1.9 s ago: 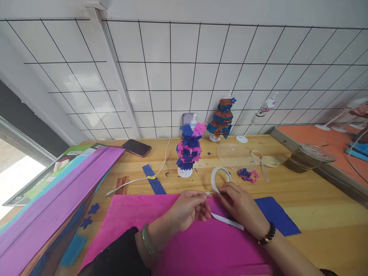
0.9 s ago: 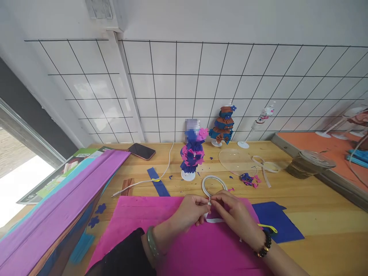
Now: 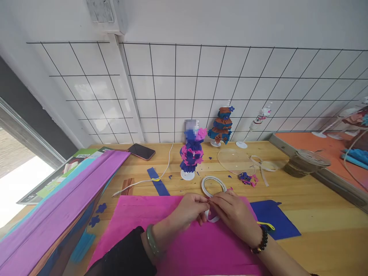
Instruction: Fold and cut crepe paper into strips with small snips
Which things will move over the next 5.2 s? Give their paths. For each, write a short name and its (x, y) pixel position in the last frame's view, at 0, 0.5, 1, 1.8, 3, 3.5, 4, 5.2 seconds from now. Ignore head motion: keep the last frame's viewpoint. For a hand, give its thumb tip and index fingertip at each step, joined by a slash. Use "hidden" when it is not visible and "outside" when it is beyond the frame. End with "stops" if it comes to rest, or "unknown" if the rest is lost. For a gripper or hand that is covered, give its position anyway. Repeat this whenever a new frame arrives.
white tape strip: (213, 219) (213, 219) (212, 219) (208, 222) (221, 226) stops
yellow and black snips: (261, 224) (261, 224) (261, 224) (261, 224) (261, 224) (245, 227) (236, 213) (213, 201)
left hand: (208, 209)/(209, 212) (211, 206)/(207, 212) (211, 209)/(205, 194) unknown
right hand: (214, 204)/(209, 205) (213, 199)/(211, 206) (210, 202)/(206, 206) (213, 201)/(206, 205) (247, 205)/(241, 203) (260, 241)/(243, 225) (237, 214)/(228, 208) (214, 202)/(217, 213)

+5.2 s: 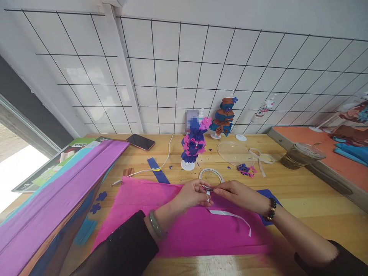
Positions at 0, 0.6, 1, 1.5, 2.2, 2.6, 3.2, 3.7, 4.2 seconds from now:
white tape strip: (225, 213) (227, 213) (230, 215) (226, 217) (237, 223) stops
yellow and black snips: (216, 189) (216, 188) (220, 191) (224, 193) (243, 210) (268, 223) stops
left hand: (213, 200)/(209, 188) (215, 200)/(209, 188) (216, 201)/(209, 184) (215, 200)/(203, 176) (219, 211)/(223, 204) (225, 219)/(228, 211) (224, 216)/(230, 209) (227, 211)/(231, 205) (226, 212)/(232, 209)
right hand: (216, 191)/(218, 201) (215, 190)/(218, 200) (217, 193)/(210, 196) (222, 196)/(216, 188) (234, 211)/(230, 196) (229, 211)/(223, 202) (226, 203)/(220, 197) (226, 198)/(217, 191) (227, 196)/(217, 193)

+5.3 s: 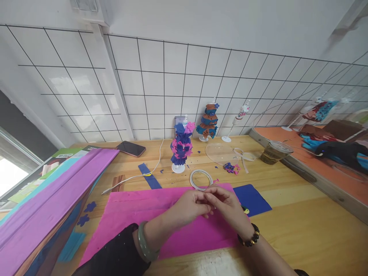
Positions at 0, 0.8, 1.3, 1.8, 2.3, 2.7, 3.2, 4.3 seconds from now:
left hand: (213, 210)/(216, 211) (214, 205)/(218, 208) (215, 200)/(216, 199) (211, 195)/(211, 198) (208, 192)/(209, 195) (180, 152)/(178, 144) (179, 132)/(172, 115) (178, 132)/(172, 113)
right hand: (207, 194)/(205, 198) (208, 191)/(206, 199) (210, 189)/(210, 194) (210, 191)/(209, 196) (210, 193)/(205, 195) (207, 161)/(205, 164) (188, 129)/(185, 128) (181, 128)/(177, 127)

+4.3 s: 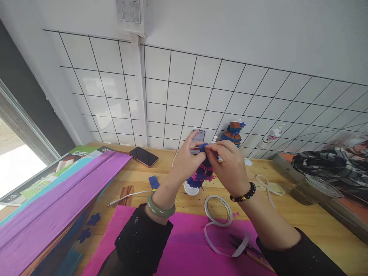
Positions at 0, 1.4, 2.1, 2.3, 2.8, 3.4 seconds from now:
right hand: (210, 151)/(205, 149) (209, 151)/(211, 149) (211, 151)/(214, 149) (222, 144)/(222, 144) (233, 141)/(232, 144) (211, 156)/(204, 154)

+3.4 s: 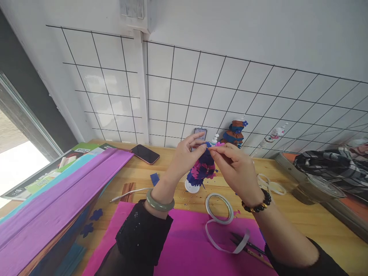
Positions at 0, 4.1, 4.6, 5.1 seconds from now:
blue and pink paper dress on a stand: (201, 166) (172, 132) (176, 133) (176, 133)
left hand: (208, 147)/(207, 133) (180, 109)/(175, 105) (181, 126)/(181, 116) (179, 216)/(183, 195)

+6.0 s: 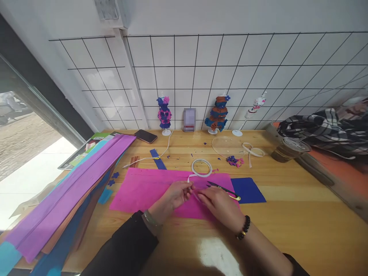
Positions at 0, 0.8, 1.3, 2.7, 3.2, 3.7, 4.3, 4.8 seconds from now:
white tape strip: (192, 186) (201, 198) (200, 197) (155, 207) (170, 203) (176, 203) (180, 203) (198, 201)
yellow and black snips: (225, 191) (211, 183) (205, 183) (234, 194) stops
bunch of blue and pink paper scraps: (234, 161) (234, 161) (234, 161) (235, 161) (238, 164) (240, 161) (234, 163) (225, 163)
left hand: (193, 183)/(194, 184) (193, 183)/(192, 185) (194, 185)/(193, 187) (150, 188)/(148, 195) (168, 186)/(164, 192) (173, 187)/(170, 192) (176, 186)/(173, 191) (191, 180)/(193, 181)
right hand: (203, 194)/(201, 197) (213, 183)/(214, 191) (201, 176)/(207, 187) (236, 167)/(238, 159) (243, 167)/(239, 167) (235, 162)/(236, 162) (234, 163)/(230, 163) (218, 166)/(215, 167)

